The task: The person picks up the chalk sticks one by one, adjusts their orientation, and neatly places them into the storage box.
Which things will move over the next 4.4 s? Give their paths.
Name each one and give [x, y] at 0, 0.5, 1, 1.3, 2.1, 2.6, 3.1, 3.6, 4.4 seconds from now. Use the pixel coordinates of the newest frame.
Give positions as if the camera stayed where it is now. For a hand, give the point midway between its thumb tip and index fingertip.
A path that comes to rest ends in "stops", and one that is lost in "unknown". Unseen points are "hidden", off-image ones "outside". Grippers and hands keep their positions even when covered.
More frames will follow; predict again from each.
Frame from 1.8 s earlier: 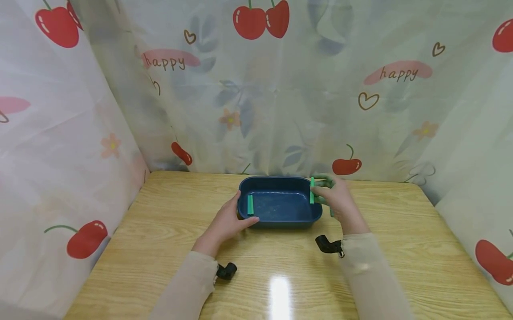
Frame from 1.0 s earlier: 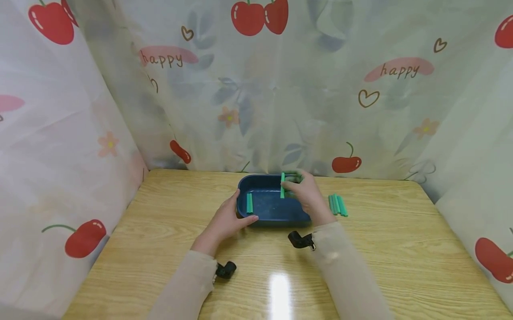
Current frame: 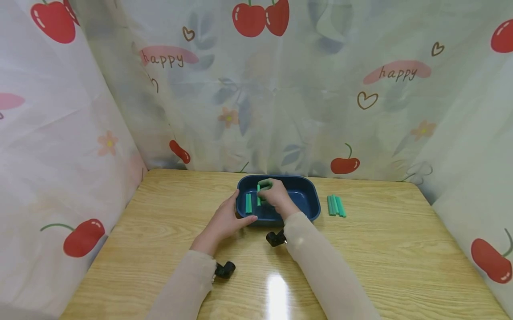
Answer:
green chalk stick: [259, 195] [257, 200] [253, 204] stops
right hand: [258, 187] [257, 193] [258, 191] [262, 190] [278, 185] [292, 183] [310, 179] [330, 182] [339, 190]

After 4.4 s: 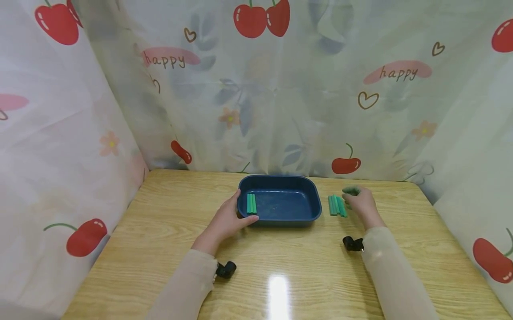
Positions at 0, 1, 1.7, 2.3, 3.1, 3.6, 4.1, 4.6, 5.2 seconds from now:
green chalk stick: [343, 207] [344, 207] [347, 210] [345, 208] [333, 197] [316, 189] [297, 185] [281, 186] [266, 193]
right hand: [340, 190] [339, 197] [341, 201] [340, 199] [329, 187] [313, 180] [295, 175] [280, 177] [265, 185]

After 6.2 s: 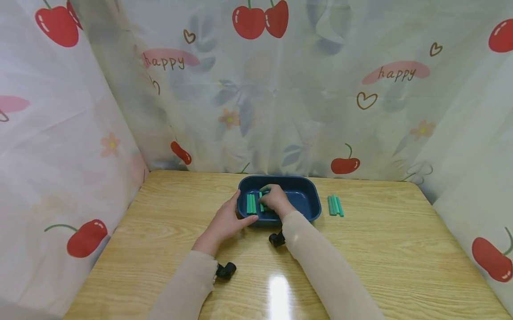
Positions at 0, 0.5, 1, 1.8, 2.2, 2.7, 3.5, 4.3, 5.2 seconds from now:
right hand: [260, 194] [262, 193] [269, 190] [288, 189] [303, 188] [323, 185] [334, 191] [336, 197] [339, 203]

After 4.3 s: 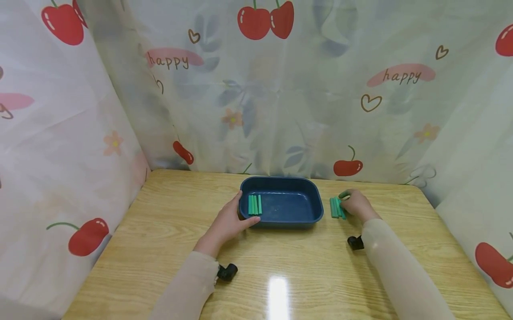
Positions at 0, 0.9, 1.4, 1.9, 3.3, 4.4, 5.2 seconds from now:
green chalk stick: [343, 209] [346, 212] [344, 210] [339, 205] [298, 192] [269, 197] [267, 203]
right hand: [338, 199] [341, 205] [339, 200] [335, 194] [296, 184] [268, 189] [266, 195]

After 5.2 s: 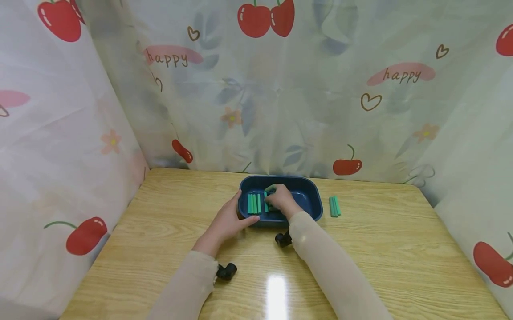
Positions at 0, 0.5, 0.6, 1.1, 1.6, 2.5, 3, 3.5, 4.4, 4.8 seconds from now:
right hand: [265, 194] [265, 192] [266, 192] [275, 192] [289, 193] [321, 193] [330, 193] stops

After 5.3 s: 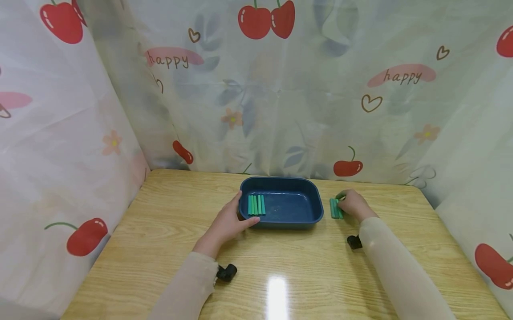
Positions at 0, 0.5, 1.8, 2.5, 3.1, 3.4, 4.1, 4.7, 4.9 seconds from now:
green chalk stick: [340, 208] [344, 212] [332, 199] [312, 191] [291, 185] [280, 187] [271, 195] [270, 201] [269, 202]
right hand: [335, 200] [339, 205] [328, 190] [308, 181] [290, 176] [279, 178] [270, 188] [268, 193] [268, 194]

